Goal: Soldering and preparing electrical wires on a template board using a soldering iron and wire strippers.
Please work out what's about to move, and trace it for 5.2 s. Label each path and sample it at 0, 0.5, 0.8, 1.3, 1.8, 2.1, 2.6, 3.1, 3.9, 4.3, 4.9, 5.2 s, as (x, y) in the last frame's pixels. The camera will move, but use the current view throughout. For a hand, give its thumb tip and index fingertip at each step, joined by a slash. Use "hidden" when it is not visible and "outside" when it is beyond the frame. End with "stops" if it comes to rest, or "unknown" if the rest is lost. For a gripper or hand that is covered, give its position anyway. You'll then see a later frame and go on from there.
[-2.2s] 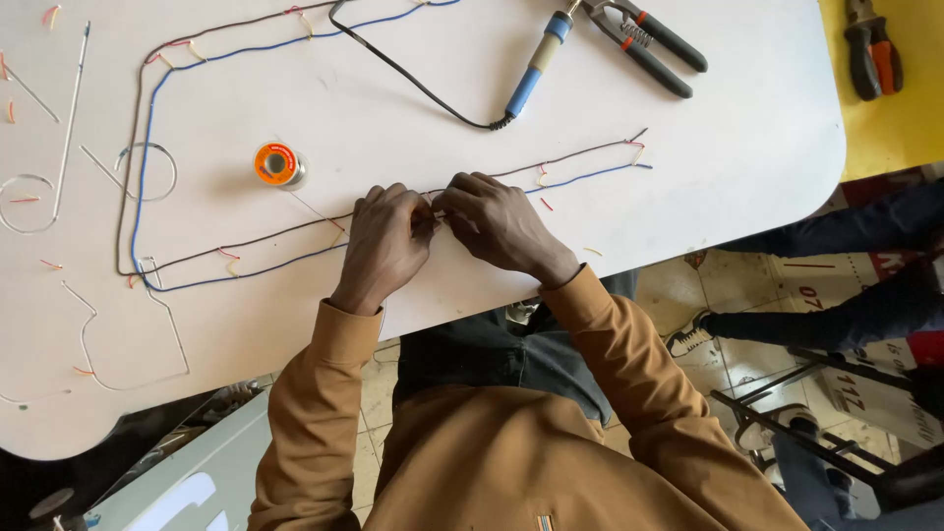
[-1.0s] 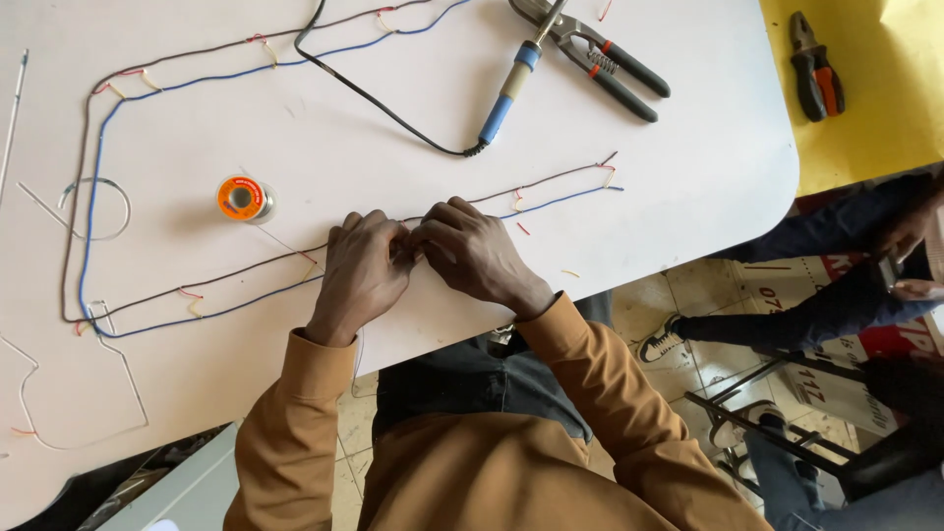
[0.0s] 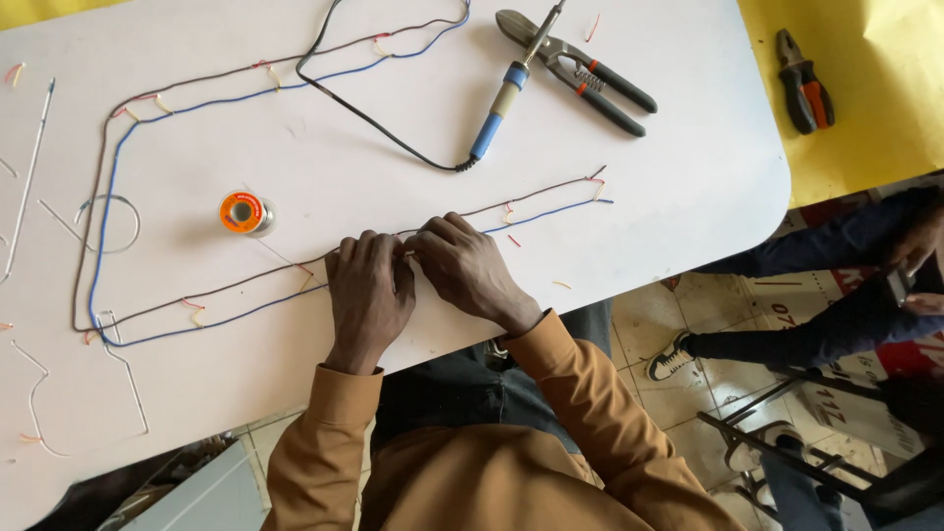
left hand: (405, 264)/(399, 255) (401, 263)/(404, 247) (401, 262)/(398, 254) (396, 257)/(391, 230) (382, 257)/(393, 227) (376, 253)/(387, 232) (394, 250)/(386, 258) (387, 245)/(392, 253) (396, 249)/(382, 258) (379, 251)/(388, 252) (386, 246)/(397, 250) (393, 250)/(390, 253)
right hand: (416, 252)/(412, 251) (415, 259)/(416, 259) (415, 261)/(414, 262) (408, 245)/(403, 249) (406, 250)/(399, 244) (408, 251)/(397, 249) (404, 247)/(401, 251) (401, 247)/(400, 249) (407, 243)/(396, 243) (400, 246)/(396, 240) (405, 245)/(404, 246) (408, 251)/(402, 250)

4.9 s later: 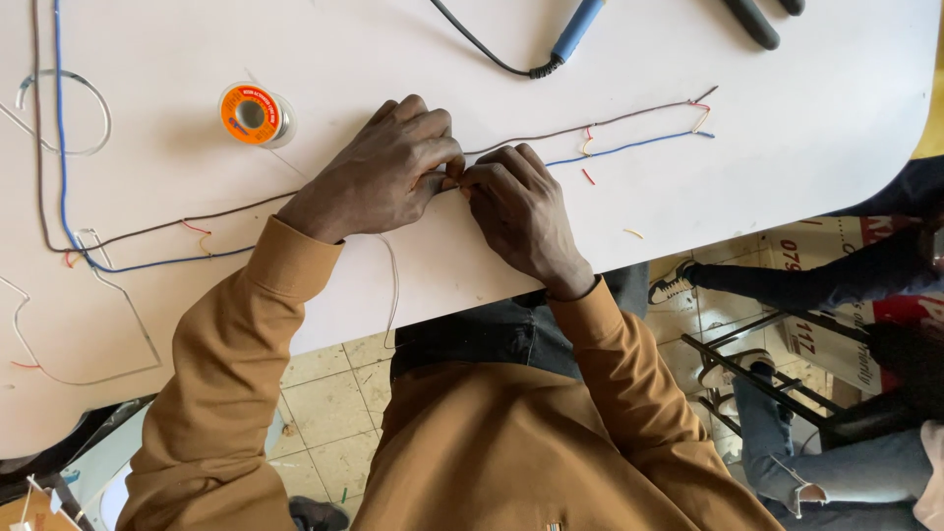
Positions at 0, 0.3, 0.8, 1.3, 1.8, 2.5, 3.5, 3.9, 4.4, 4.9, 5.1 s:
left hand: (432, 174)/(446, 181) (441, 180)/(437, 184) (438, 190)/(437, 189) (442, 208)/(446, 200) (443, 178)/(451, 180) (460, 202)/(455, 178) (464, 205)/(456, 187) (463, 196)/(463, 186) (455, 190)/(457, 191) (450, 205)/(456, 209) (432, 206)/(445, 195)

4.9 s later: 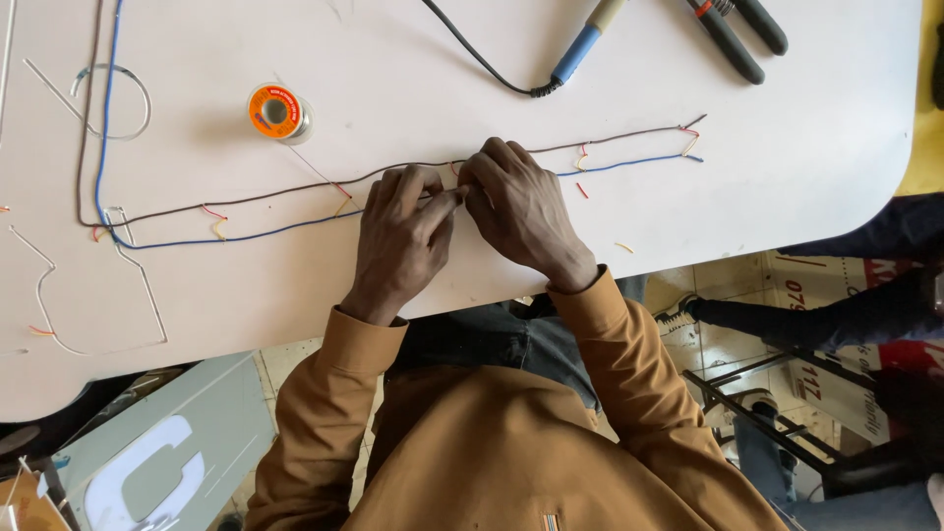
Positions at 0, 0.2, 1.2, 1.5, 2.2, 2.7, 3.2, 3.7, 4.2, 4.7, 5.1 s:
left hand: (449, 204)/(454, 207) (432, 203)/(444, 192) (427, 205)/(434, 198) (431, 206)/(435, 195) (430, 199)/(434, 196) (446, 180)/(448, 183) (451, 169)/(452, 184) (450, 179)/(447, 186) (446, 181)/(444, 187) stops
right hand: (464, 186)/(468, 184) (466, 186)/(466, 185) (465, 192)/(469, 193) (465, 191)/(470, 191) (465, 191)/(465, 191) (462, 188)/(466, 185) (470, 183)/(467, 186) (469, 181)/(469, 181) (469, 186)/(468, 186) (468, 193)/(472, 180) (471, 247)/(465, 202)

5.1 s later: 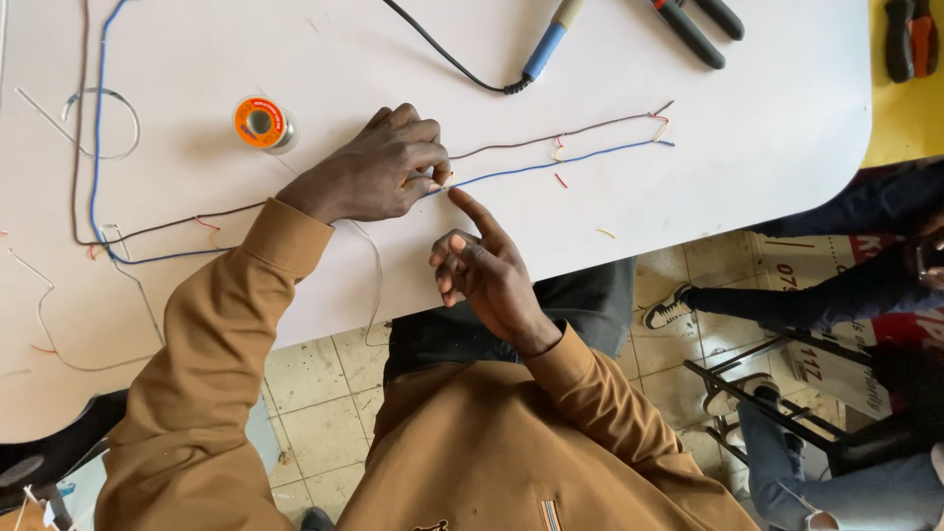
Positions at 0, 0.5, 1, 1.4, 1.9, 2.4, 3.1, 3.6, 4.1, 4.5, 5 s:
right hand: (456, 239)/(448, 198) (479, 231)/(440, 186) (482, 231)/(441, 182) (467, 244)/(474, 186) (459, 184)/(453, 185) (462, 181)/(455, 183) (461, 180)/(452, 177) (460, 243)/(442, 198) (458, 238)/(442, 189) (463, 243)/(446, 206) (453, 181)/(448, 186)

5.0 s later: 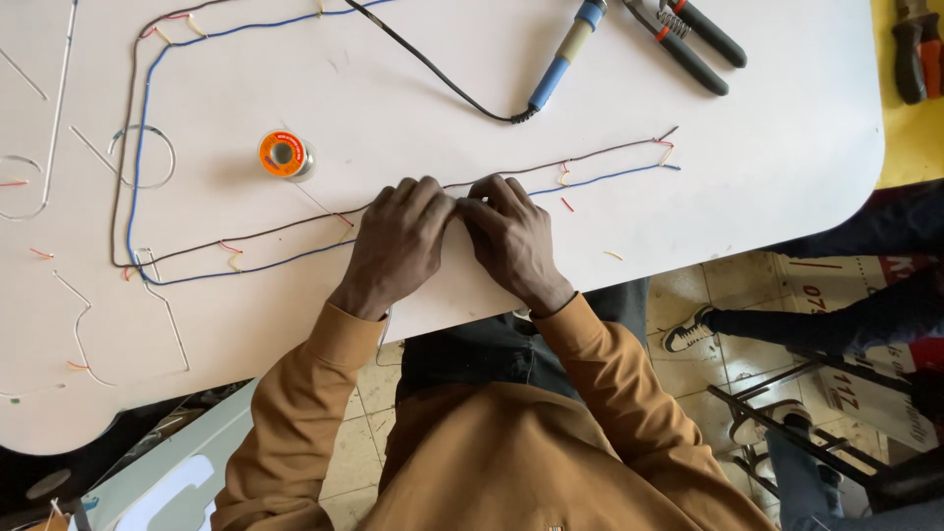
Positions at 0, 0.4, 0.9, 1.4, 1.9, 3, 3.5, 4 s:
right hand: (462, 206)/(457, 210) (460, 205)/(460, 208) (466, 204)/(461, 208) (478, 260)/(461, 234) (462, 254)/(447, 214) (472, 259)/(450, 218) (465, 206)/(456, 207) (466, 206)/(459, 207)

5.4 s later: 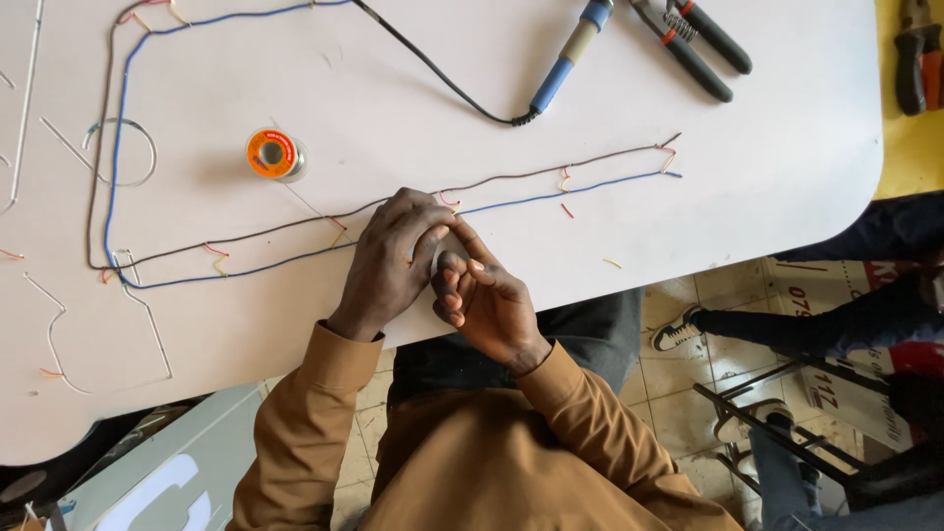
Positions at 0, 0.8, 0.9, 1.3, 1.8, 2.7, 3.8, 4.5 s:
left hand: (448, 222)/(456, 223) (440, 217)/(453, 210) (436, 216)/(455, 214) (441, 206)/(446, 204) (453, 223)/(452, 212) (431, 218)/(447, 198) (446, 227)/(448, 214) (446, 215)/(443, 216)
right hand: (471, 266)/(446, 214) (461, 211)/(457, 210) (462, 208)/(460, 215) (464, 208)/(462, 215) (468, 209)/(461, 212) (480, 241)/(471, 220) (498, 292)/(485, 241) (624, 261)/(685, 215)

